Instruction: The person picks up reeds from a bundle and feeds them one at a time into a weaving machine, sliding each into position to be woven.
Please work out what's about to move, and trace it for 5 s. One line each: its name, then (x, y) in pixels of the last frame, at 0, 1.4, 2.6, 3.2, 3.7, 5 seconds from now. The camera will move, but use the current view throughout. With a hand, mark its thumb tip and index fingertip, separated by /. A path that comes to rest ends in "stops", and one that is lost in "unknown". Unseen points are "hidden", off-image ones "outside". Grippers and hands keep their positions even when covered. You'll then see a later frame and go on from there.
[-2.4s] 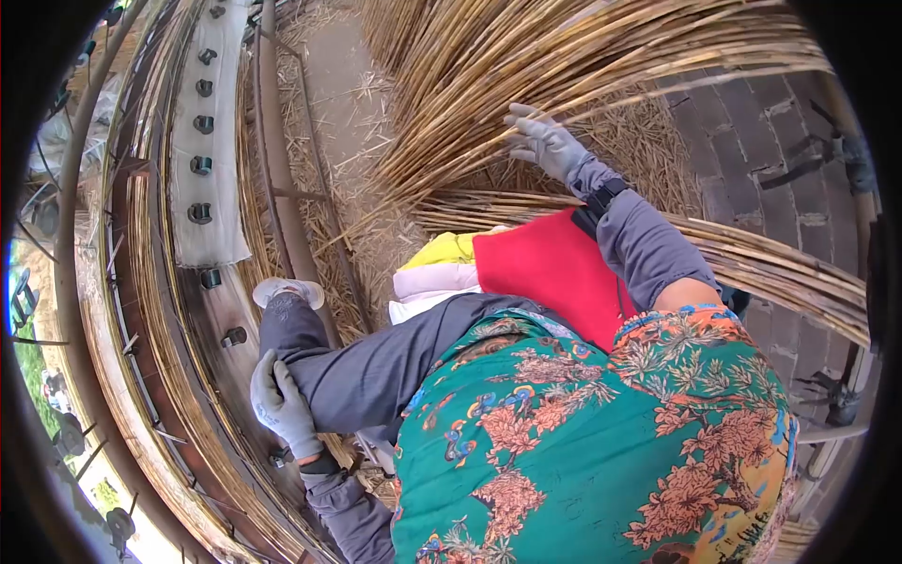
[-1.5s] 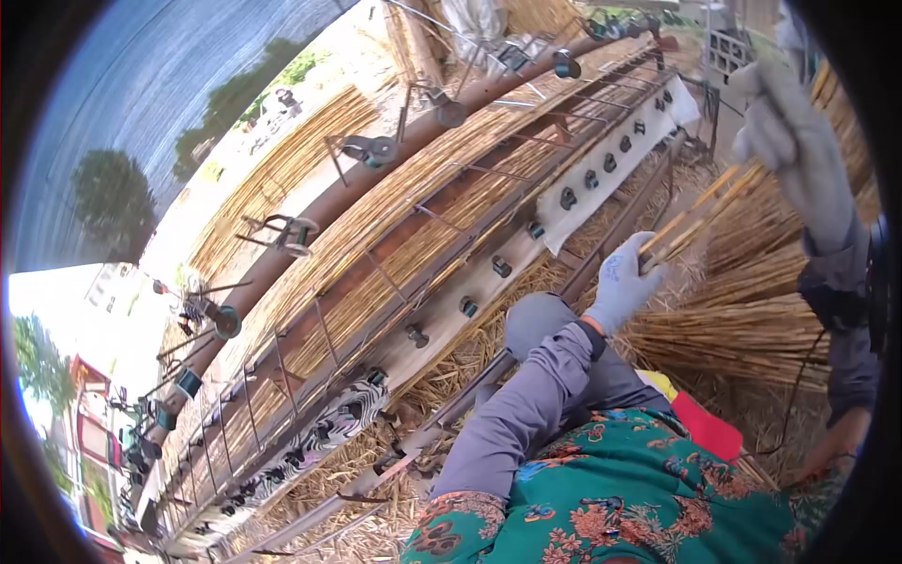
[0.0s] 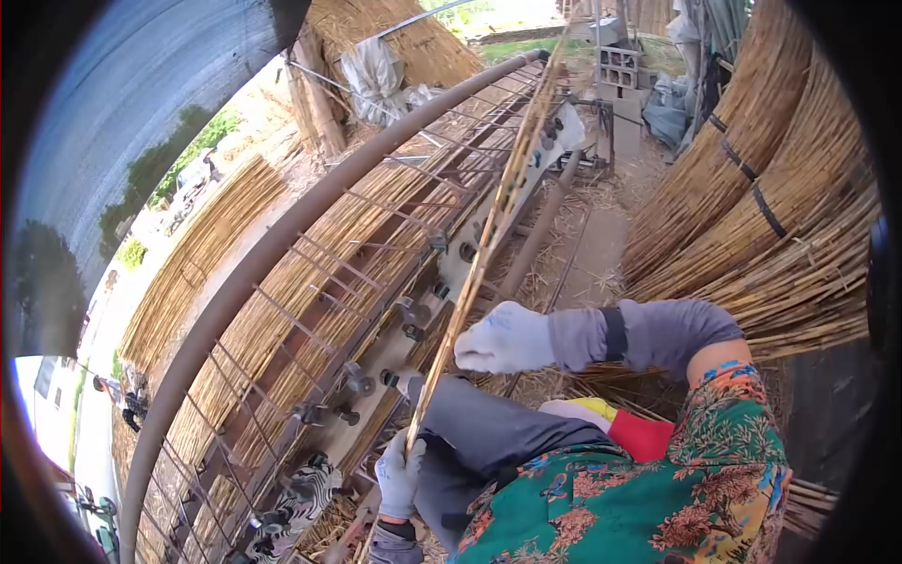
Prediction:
small bunch of long reeds: (472, 282) (335, 549) outside outside outside (417, 320)
left hand: (422, 443)/(409, 431) (338, 533)/(331, 523) outside outside outside (312, 510)/(310, 506)
right hand: (471, 358)/(463, 346) (386, 491)/(389, 487) (339, 497)/(345, 496) (355, 484)/(365, 483) (301, 505)/(311, 502) (455, 242)/(450, 251)

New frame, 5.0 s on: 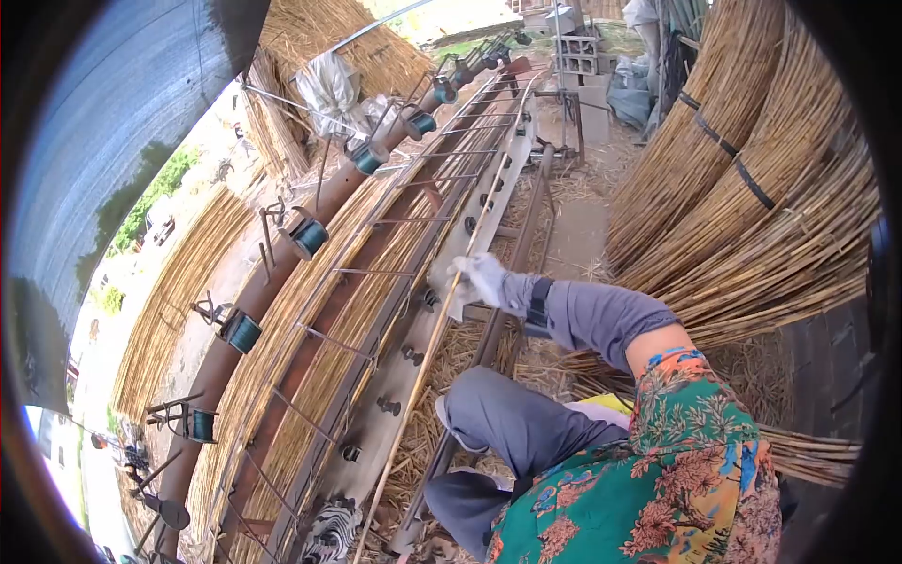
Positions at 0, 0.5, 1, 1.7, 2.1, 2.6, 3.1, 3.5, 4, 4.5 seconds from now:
small bunch of long reeds: (427, 352) (410, 356) (385, 295) hidden hidden hidden hidden hidden hidden hidden
single yellow reed: hidden hidden hidden hidden hidden hidden hidden (547, 342) (518, 99) (506, 207)
left hand: outside/(347, 561) (336, 504)/(348, 492) (287, 466)/(299, 455) (325, 349)/(336, 347) (349, 329)/(350, 330) unknown
right hand: (455, 261)/(450, 270) (446, 238)/(442, 246) (416, 216)/(415, 223) (556, 336)/(554, 343) (568, 379)/(573, 382) unknown

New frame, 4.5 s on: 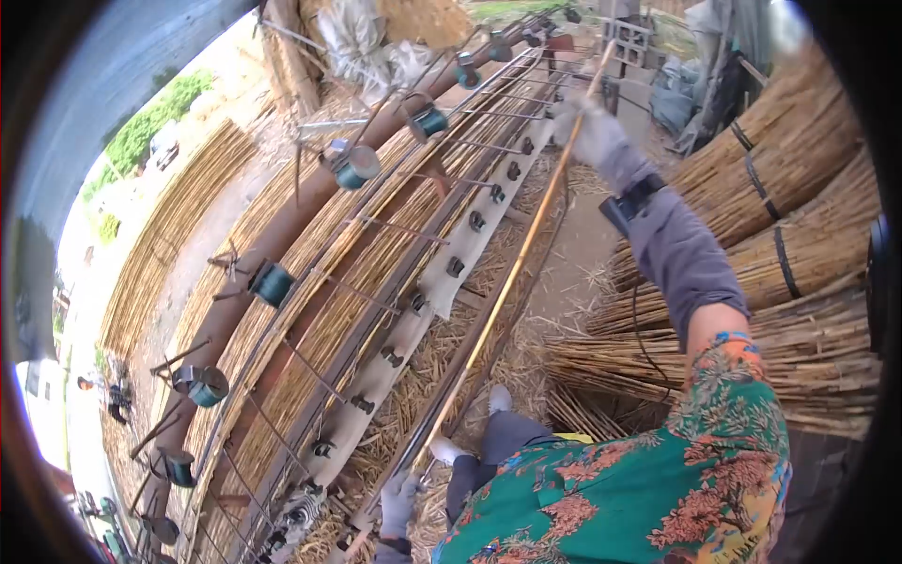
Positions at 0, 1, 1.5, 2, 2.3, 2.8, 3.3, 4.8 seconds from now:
single yellow reed: (516, 268) (535, 166) (547, 151) (553, 98) (518, 98) hidden hidden hidden
pair of long reeds: hidden hidden hidden hidden hidden hidden (793, 422) outside
left hand: (421, 472)/(424, 470) (482, 275)/(486, 279) (501, 266)/(504, 270) (471, 355)/(473, 356) (466, 361)/(470, 367) (432, 411)/(443, 413) (461, 505)/(472, 500) outside
right hand: (569, 104)/(555, 108) (526, 169)/(519, 178) (542, 149)/(539, 156) (546, 98)/(545, 101) (525, 105)/(519, 105) (648, 381)/(642, 387) (789, 416)/(788, 428) (414, 510)/(411, 489)

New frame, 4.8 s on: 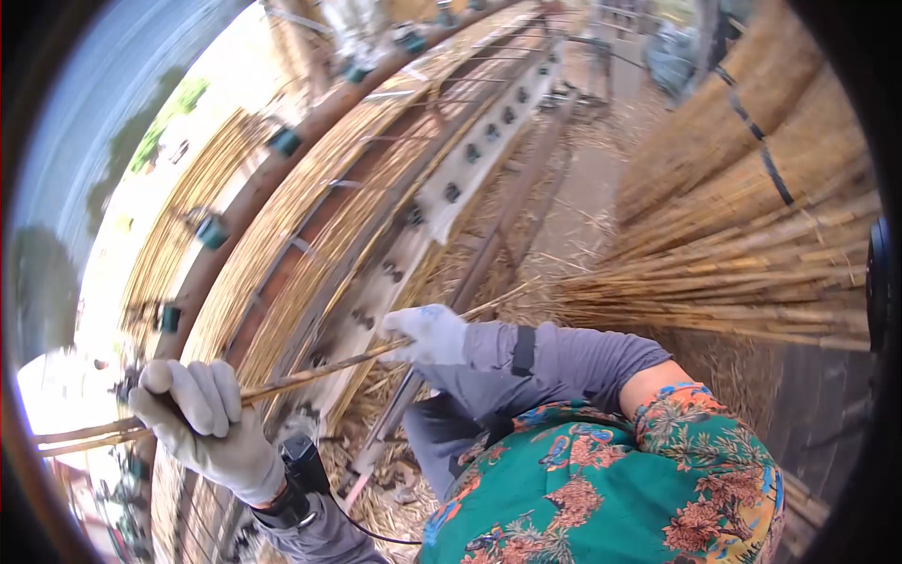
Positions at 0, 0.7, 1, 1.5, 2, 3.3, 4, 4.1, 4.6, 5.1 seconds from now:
pair of long reeds: (289, 381) (320, 484) (338, 466) (446, 323) (462, 243) hidden hidden hidden hidden hidden
pair of long yellow reeds: hidden hidden hidden hidden hidden hidden hidden (769, 321) (757, 290) (575, 131)
left hand: (158, 401)/(178, 367) (326, 495)/(309, 477) (356, 458)/(349, 455) (384, 438)/(380, 419) (386, 424)/(371, 398) (312, 230)/(300, 211) (486, 305)/(482, 295) (485, 307)/(481, 296) (476, 312)/(475, 301) (518, 273)/(501, 251)
right hand: (386, 357)/(384, 335) (468, 330)/(461, 322) (420, 397)/(409, 388) (461, 280)/(449, 293) (472, 199)/(463, 210) (608, 294)/(601, 309) (759, 318)/(755, 328) (757, 317)/(754, 326) (740, 271)/(738, 264) outside

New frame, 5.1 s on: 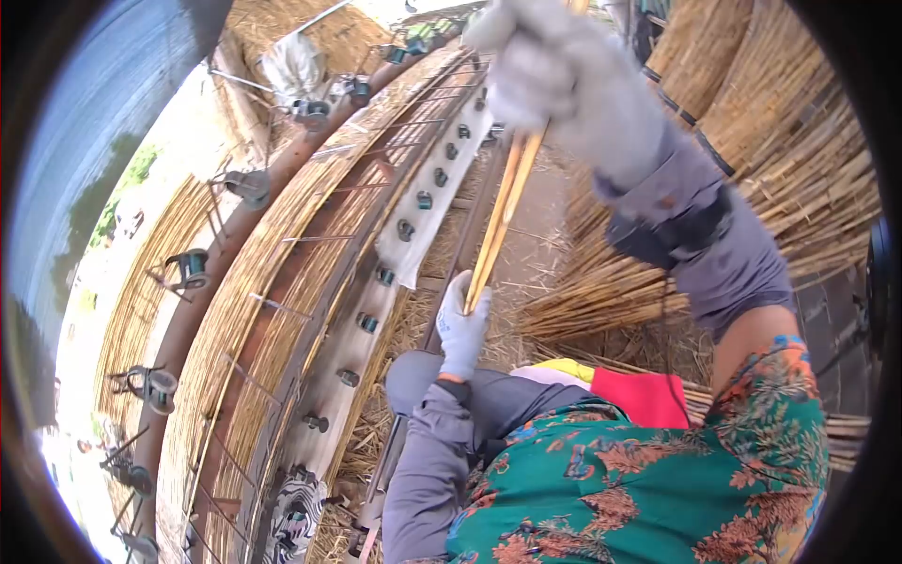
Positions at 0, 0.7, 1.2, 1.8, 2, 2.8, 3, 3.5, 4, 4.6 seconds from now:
pair of long yellow reeds: (524, 148) (414, 188) (354, 401) (328, 492) (311, 530) outside outside (253, 390) hidden hidden
left hand: (490, 293)/(470, 277) (397, 401)/(394, 403) (380, 452)/(370, 440) (299, 546)/(300, 536) outside/(285, 558) outside outside (217, 555)/(214, 545) (294, 413)/(304, 403) (424, 324)/(434, 311)
right hand: outside/(481, 39) outside (394, 159)/(370, 182) (427, 186)/(416, 189) (423, 236)/(408, 241) (329, 439)/(316, 453) (289, 459)/(279, 471) (274, 282)/(272, 292) (571, 315)/(571, 323) (775, 268)/(784, 282)

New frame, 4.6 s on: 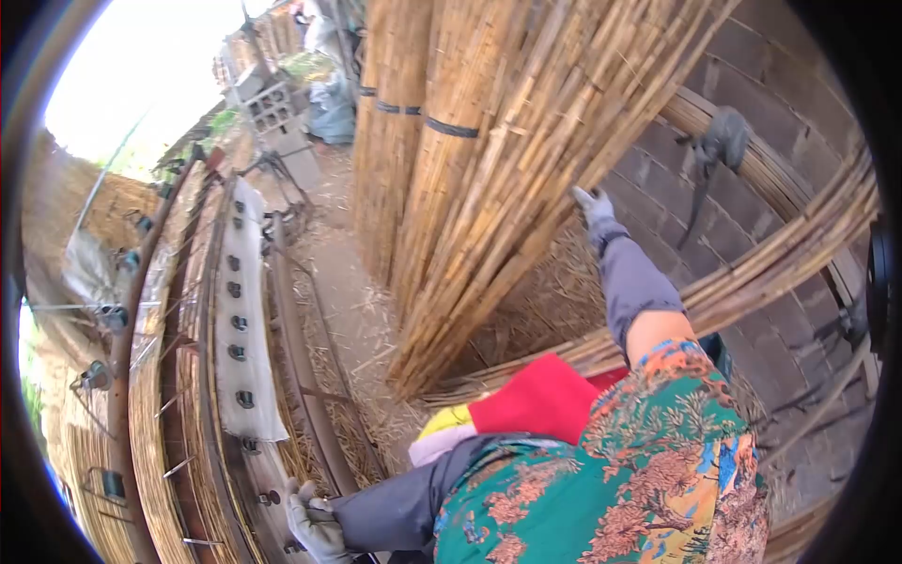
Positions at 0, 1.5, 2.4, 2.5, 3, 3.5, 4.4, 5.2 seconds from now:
small bunch of thin reeds: hidden (367, 247) (63, 456) (94, 491) outside outside (249, 434) (191, 469)
single thin curved reed: hidden (337, 203) hidden hidden (396, 543) stops
left hand: (287, 502)/(287, 483) (363, 475)/(309, 445) outside outside/(406, 563) outside outside outside outside
right hand: (572, 188)/(591, 188) (365, 342)/(361, 346) unknown

